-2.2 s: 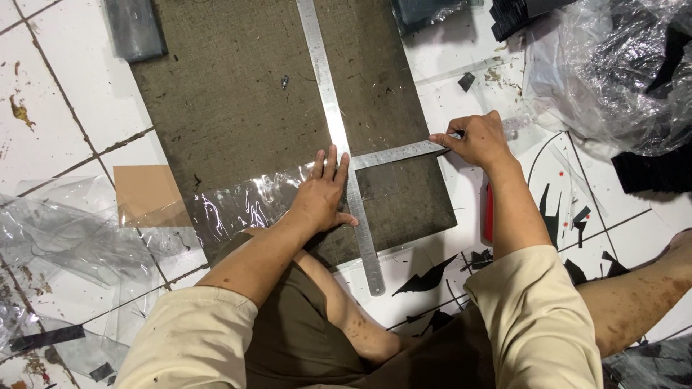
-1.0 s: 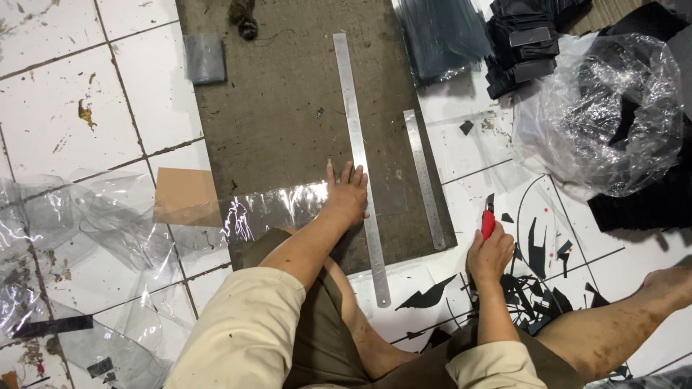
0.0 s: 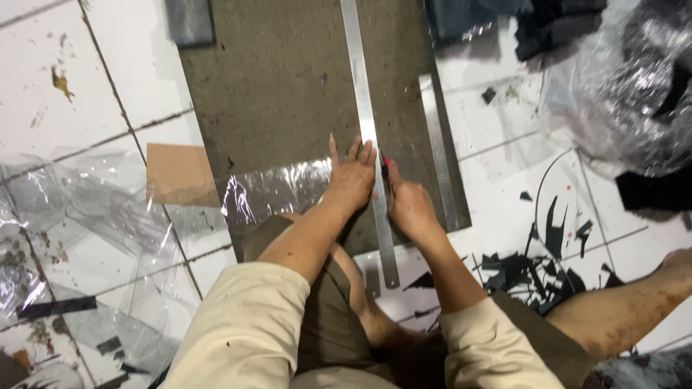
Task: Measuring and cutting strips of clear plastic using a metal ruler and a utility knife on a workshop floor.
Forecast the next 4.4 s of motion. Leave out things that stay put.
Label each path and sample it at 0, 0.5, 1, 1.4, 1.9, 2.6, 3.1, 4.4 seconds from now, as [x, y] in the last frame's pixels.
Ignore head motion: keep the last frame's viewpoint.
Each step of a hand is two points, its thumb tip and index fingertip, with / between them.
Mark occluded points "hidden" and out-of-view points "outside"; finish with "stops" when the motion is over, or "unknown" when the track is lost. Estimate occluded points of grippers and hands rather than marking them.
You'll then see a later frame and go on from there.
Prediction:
long steel ruler: [368, 128] [370, 130] [369, 128] [369, 128] [370, 132] [373, 141] [372, 132] [373, 143]
red utility knife: [387, 173] [414, 217] [391, 174] [415, 222] [391, 176] [399, 183] [398, 234] [491, 208]
left hand: [373, 196]/[371, 151] [375, 198]/[372, 151] [377, 196]/[373, 150] [379, 196]/[372, 150] [376, 199]/[372, 153] [376, 203]/[373, 157] [377, 198]/[374, 154] [392, 193]/[384, 150]
right hand: [394, 191]/[388, 163] [411, 230]/[403, 196] [398, 193]/[392, 163] [412, 235]/[405, 206] [399, 196]/[392, 167] [398, 194]/[398, 170] [402, 259]/[399, 220] [485, 217]/[494, 189]

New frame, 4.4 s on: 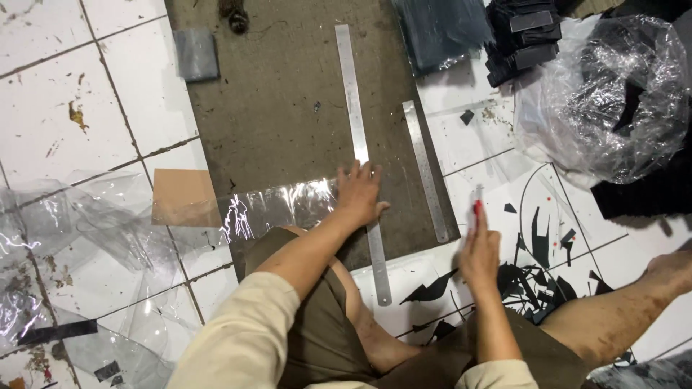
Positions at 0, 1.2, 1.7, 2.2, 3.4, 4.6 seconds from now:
long steel ruler: [362, 162] [362, 162] [362, 162] [374, 178] [353, 164] [351, 162]
short steel ruler: [425, 171] [425, 171] [425, 171] [425, 171] [416, 172] [437, 183]
small clear plastic piece: [386, 191] [193, 38] [194, 64] [194, 64] [194, 64] hidden
left hand: [387, 209]/[377, 170] [179, 16]/outside [281, 227]/[307, 190] [317, 240]/[335, 190] [355, 227]/[368, 194] [359, 239]/[355, 184]
right hand: [473, 228]/[480, 201] [403, 195]/[413, 179] [389, 224]/[402, 209] [389, 281]/[401, 251] [409, 212]/[423, 203] [434, 179]/[450, 183]

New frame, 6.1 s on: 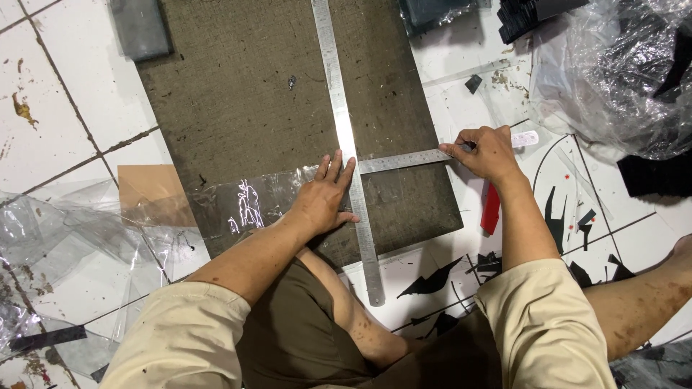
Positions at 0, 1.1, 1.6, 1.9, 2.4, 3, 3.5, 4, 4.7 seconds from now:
short steel ruler: [448, 153] [459, 197] [462, 197] [462, 197] [461, 195] [460, 194] [397, 189] [390, 186] [390, 186]
red utility knife: [491, 203] [491, 203] [491, 203] [491, 203] [491, 203] [491, 203] [491, 203] [501, 189] [366, 181]
left hand: [355, 222]/[351, 159] [356, 221]/[353, 160] [357, 221]/[353, 160] [358, 221]/[355, 159] [359, 219]/[355, 158] [359, 219]/[354, 158] [358, 219]/[353, 158] [352, 211]/[350, 161] [353, 205]/[353, 157]
right hand: [441, 148]/[459, 154] [454, 188]/[470, 191] [452, 187]/[469, 191] [451, 187]/[466, 189] [451, 184]/[466, 187] [451, 183]/[467, 184] [412, 206]/[422, 190] [494, 196]/[502, 186] [375, 196]/[373, 166]

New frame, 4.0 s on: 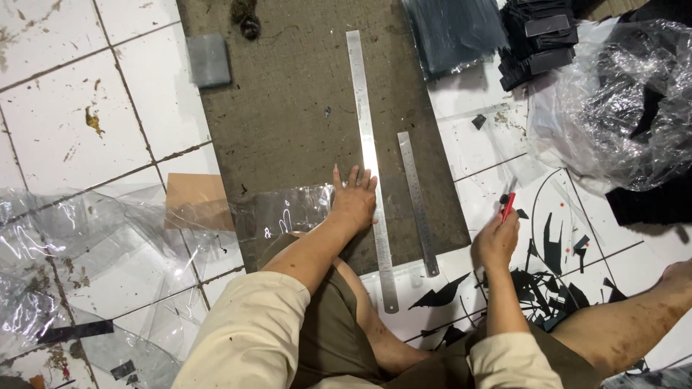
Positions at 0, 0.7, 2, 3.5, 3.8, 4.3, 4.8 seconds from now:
long steel ruler: [371, 169] [372, 152] [374, 148] [373, 150] [373, 149] [373, 157] [372, 156]
red utility knife: [507, 207] [392, 192] [400, 236] [393, 187] [400, 248] [392, 186] [410, 242]
right hand: [500, 215]/[506, 207] [395, 209]/[393, 184] [406, 261]/[402, 226] [398, 201]/[392, 178] [409, 272]/[403, 236] [396, 201]/[391, 175] [412, 259]/[406, 231]

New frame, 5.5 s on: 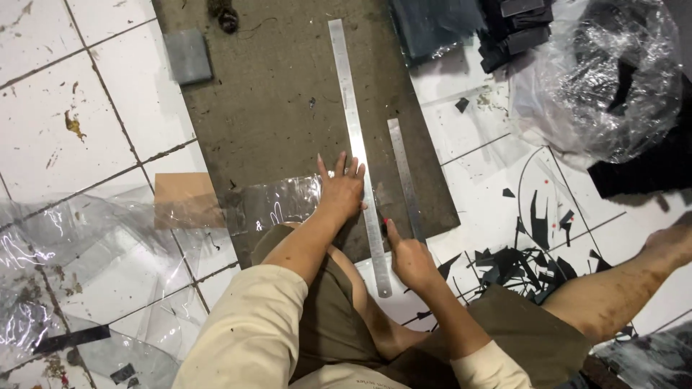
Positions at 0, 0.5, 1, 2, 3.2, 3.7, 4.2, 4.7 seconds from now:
long steel ruler: [359, 155] [361, 157] [363, 159] [375, 170] [375, 170] [385, 171] [371, 175] [364, 171]
red utility knife: [390, 231] [380, 177] [429, 218] [486, 210] stops
long clear plastic strip: [281, 203] [282, 199] [283, 200] [288, 216] [296, 213] stops
small clear plastic piece: [386, 191] [386, 191] [386, 191] [254, 104] [191, 65] stops
left hand: [364, 208]/[361, 167] [363, 207]/[361, 165] [370, 196]/[366, 164] [236, 94]/[229, 87] [307, 229]/[306, 164] [283, 227]/[301, 192] [336, 230]/[333, 190] [371, 219]/[363, 176]
right hand: [397, 251]/[387, 223] [383, 193]/[378, 167] [429, 227]/[426, 199] [433, 209]/[439, 190] [433, 206]/[435, 187] [387, 279]/[408, 248] [388, 281]/[398, 253] [381, 283]/[390, 254]

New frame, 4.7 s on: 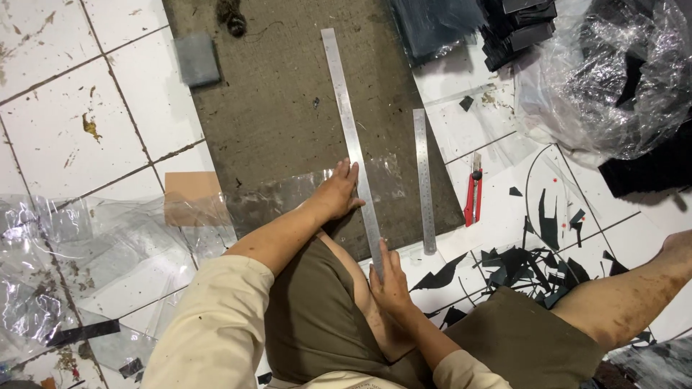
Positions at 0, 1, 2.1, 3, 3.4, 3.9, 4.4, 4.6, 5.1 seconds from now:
short steel ruler: [424, 180] [436, 194] [443, 188] [434, 159] [434, 160] [415, 162] [416, 168] stops
red utility knife: [474, 192] [474, 192] [474, 192] [474, 192] [474, 192] [474, 192] [478, 191] [441, 195] [365, 182]
left hand: [362, 205]/[354, 163] [361, 224]/[365, 177] [361, 229]/[360, 177] [361, 230]/[351, 173] [361, 230]/[351, 173] [361, 230]/[350, 174] [356, 217]/[351, 174] stops
right hand: [372, 269]/[380, 239] [447, 195]/[446, 194] [427, 187]/[439, 191] [417, 157]/[431, 161] [415, 158]/[429, 161] [427, 174]/[437, 158] [474, 207]/[484, 198] [441, 200]/[444, 193] [374, 196]/[375, 177]

